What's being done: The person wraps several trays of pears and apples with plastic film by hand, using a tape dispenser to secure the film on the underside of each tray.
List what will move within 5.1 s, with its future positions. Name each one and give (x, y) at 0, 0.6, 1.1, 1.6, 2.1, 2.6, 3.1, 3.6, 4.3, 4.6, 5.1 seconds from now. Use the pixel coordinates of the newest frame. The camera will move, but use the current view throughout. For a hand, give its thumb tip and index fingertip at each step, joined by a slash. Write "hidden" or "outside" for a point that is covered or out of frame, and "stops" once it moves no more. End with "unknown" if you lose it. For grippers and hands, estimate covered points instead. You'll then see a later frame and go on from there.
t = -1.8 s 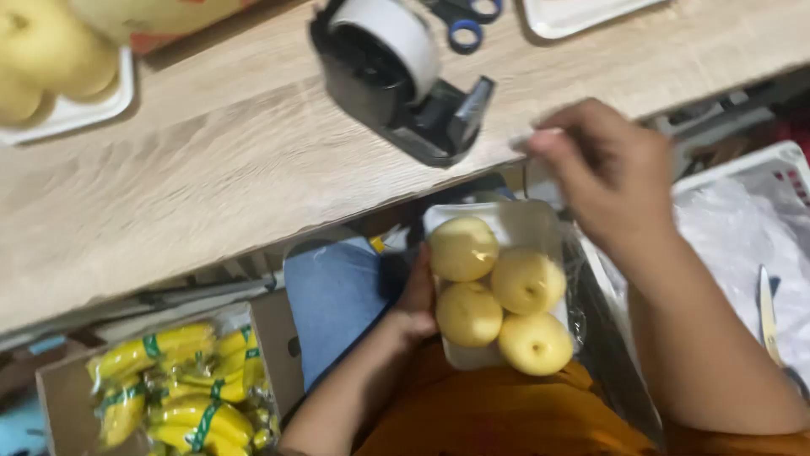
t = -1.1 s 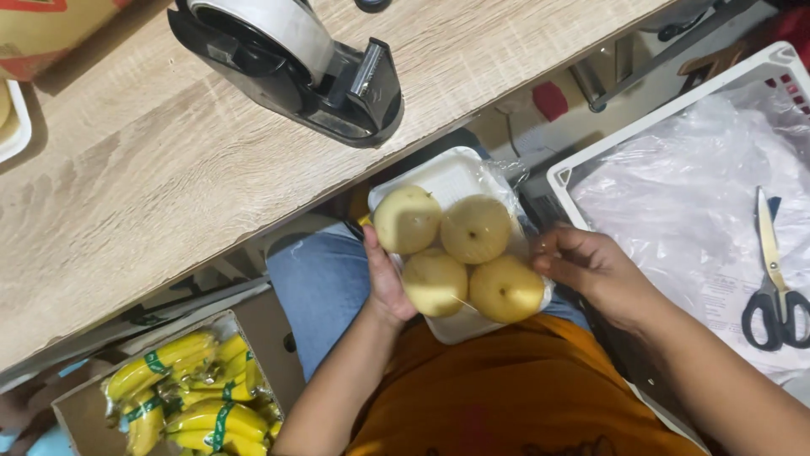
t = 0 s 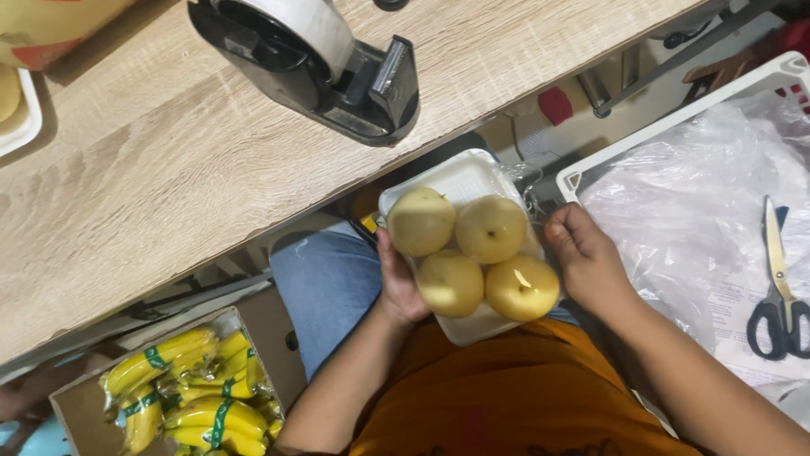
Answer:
white foam tray of four yellow pears in plastic film: (468, 250) (502, 238) (488, 242) (473, 268) (472, 287) (462, 286) (463, 287) (468, 285) (470, 290) (472, 292) (469, 298)
left hand: (375, 224)/(446, 212) (411, 238)/(478, 212) (427, 239)/(458, 217) (380, 234)/(430, 252) (387, 224)/(394, 198) (423, 213)/(425, 208) (419, 215)/(412, 212) (423, 209)/(413, 219) (409, 209)/(407, 226) (416, 221)/(409, 236) (411, 225)/(422, 244)
right hand: (555, 225)/(548, 233) (594, 198)/(597, 208) (547, 179)/(553, 194) (493, 188)/(497, 200) (474, 203)/(479, 216) (478, 216)/(479, 216) (527, 228)/(538, 232) (509, 202)/(519, 210) (517, 209)/(516, 219) (503, 219)/(514, 224) (494, 222)/(508, 234)

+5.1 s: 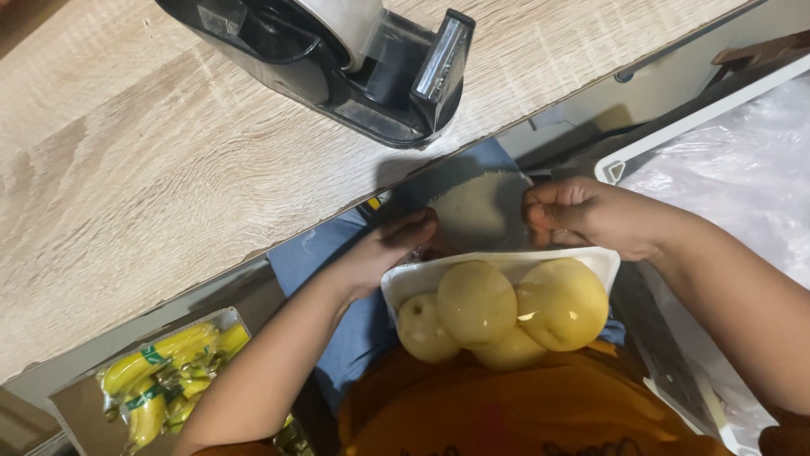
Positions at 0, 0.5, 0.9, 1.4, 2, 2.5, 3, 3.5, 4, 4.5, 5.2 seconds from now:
white foam tray of four yellow pears in plastic film: (499, 307) (496, 311) (497, 315) (495, 318) (499, 318) (500, 317) (499, 316) (497, 320) (494, 319) (496, 323) (482, 305)
left hand: (433, 224)/(444, 244) (431, 248)/(438, 241) (441, 249)/(444, 241) (440, 280)/(455, 259) (501, 249)/(491, 268) (502, 284)/(495, 277) (495, 258)/(499, 266) (487, 253)/(488, 236) (467, 269)/(481, 272) (449, 276)/(483, 280) (371, 284)/(451, 250)
right hand: (527, 220)/(542, 233) (512, 232)/(513, 248) (507, 263)/(488, 267) (497, 268)/(460, 268) (504, 273)/(474, 271) (506, 269)/(477, 265) (509, 268)/(479, 268) (514, 263)/(483, 262) (522, 283)/(484, 275) (524, 266)/(489, 262) (530, 226)/(479, 234)

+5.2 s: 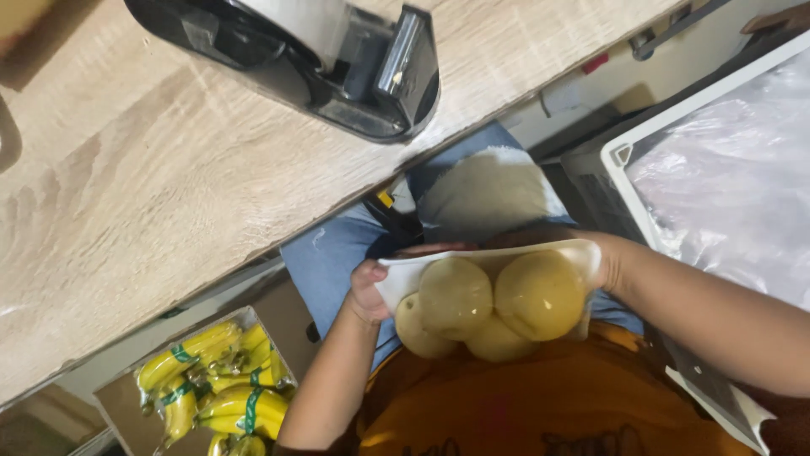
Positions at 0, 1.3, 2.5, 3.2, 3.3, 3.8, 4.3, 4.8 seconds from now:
white foam tray of four yellow pears in plastic film: (489, 296) (518, 255) (503, 290) (316, 382) (331, 414) (346, 447) (168, 322) (138, 172)
left hand: (378, 278)/(458, 242) (427, 222)/(428, 176) (355, 247)/(420, 255) outside/(168, 342) outside/(186, 402) outside outside outside/(16, 97)
right hand: (534, 215)/(484, 225) (596, 177)/(528, 212) (672, 190)/(559, 249) (366, 302)/(333, 364) (341, 305)/(312, 363) (291, 300)/(262, 338) (54, 232)/(161, 186) (173, 147)/(176, 88)

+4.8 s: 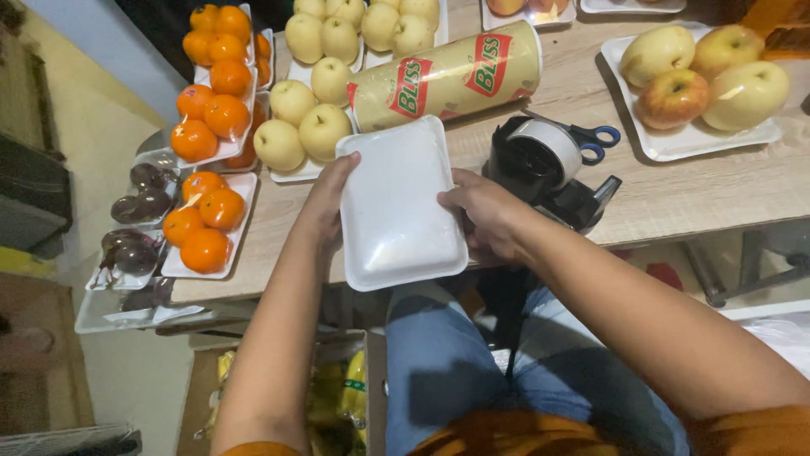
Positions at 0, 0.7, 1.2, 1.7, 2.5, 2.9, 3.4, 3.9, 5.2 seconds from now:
strip of clear tape: hidden hidden hidden (604, 199) (633, 265) (634, 284) (359, 201) (348, 195) (360, 207)
left hand: (369, 149)/(375, 155) (379, 148)/(340, 132) (598, 240)/(566, 197) (585, 213)/(564, 199) (600, 208)/(596, 218) (603, 225)/(596, 232) (331, 136)/(331, 141) (340, 141)/(339, 152) (363, 157)/(344, 151)
right hand: (440, 196)/(441, 176) (434, 189)/(437, 180) (598, 157)/(579, 186) (621, 190)/(623, 195) (671, 339)/(674, 354) (673, 344)/(673, 357) (393, 270)/(382, 279) (362, 245)/(354, 259) (364, 252)/(360, 266)

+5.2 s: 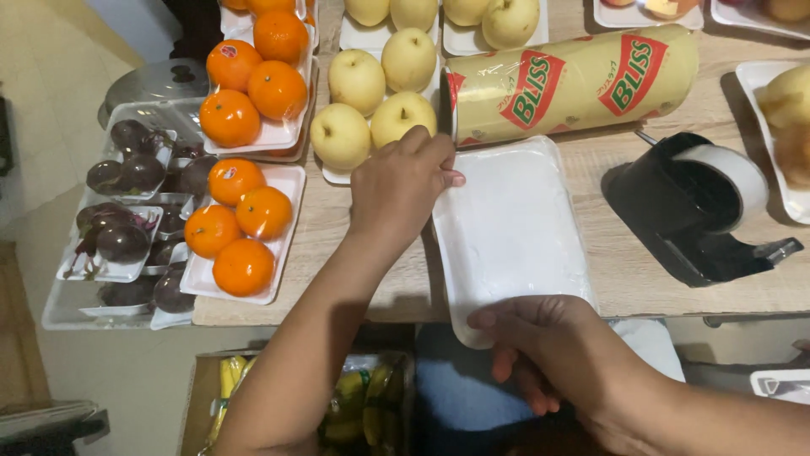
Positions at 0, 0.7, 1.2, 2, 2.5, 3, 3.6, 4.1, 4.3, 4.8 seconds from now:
black tape dispenser: (694, 210) (694, 210) (694, 210) (694, 210) (711, 201) (725, 193) (770, 190) stops
strip of clear tape: hidden hidden hidden hidden hidden hidden (806, 361) (786, 358) (793, 356) outside
left hand: (461, 178)/(439, 168) (501, 267)/(454, 174) (497, 340)/(457, 173) (560, 265)/(534, 186) (771, 280)/(749, 248) (747, 272)/(724, 246) (781, 270)/(760, 277) (768, 265)/(750, 274) (775, 265)/(754, 274) outside
right hand: (484, 318)/(471, 330) (476, 328)/(498, 370) (668, 351)/(604, 332) (800, 251)/(763, 246) (775, 229)/(758, 240) outside outside outside outside outside

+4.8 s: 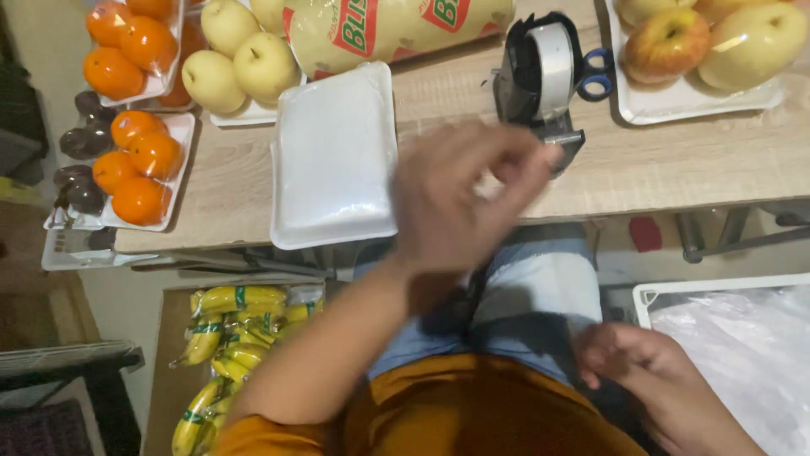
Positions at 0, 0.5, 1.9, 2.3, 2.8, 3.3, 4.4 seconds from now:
white foam tray of four yellow pears in plastic film: (335, 156) (335, 156) (335, 156) (335, 156) (335, 156) (335, 156) (349, 165)
strip of clear tape: (572, 247) (399, 127) (394, 142) (388, 138) hidden hidden hidden
left hand: (545, 145)/(532, 163) (373, 38)/(361, 49) (380, 68)/(359, 67) (377, 70)/(370, 48) (401, 97)/(385, 73) (394, 99)/(387, 70) (262, 136)/(293, 152)
right hand: (582, 349)/(594, 374) (423, 213)/(432, 235) (404, 215)/(416, 254) (405, 220)/(382, 200) (397, 247)/(384, 218) (366, 256)/(358, 206) (393, 93)/(386, 114)

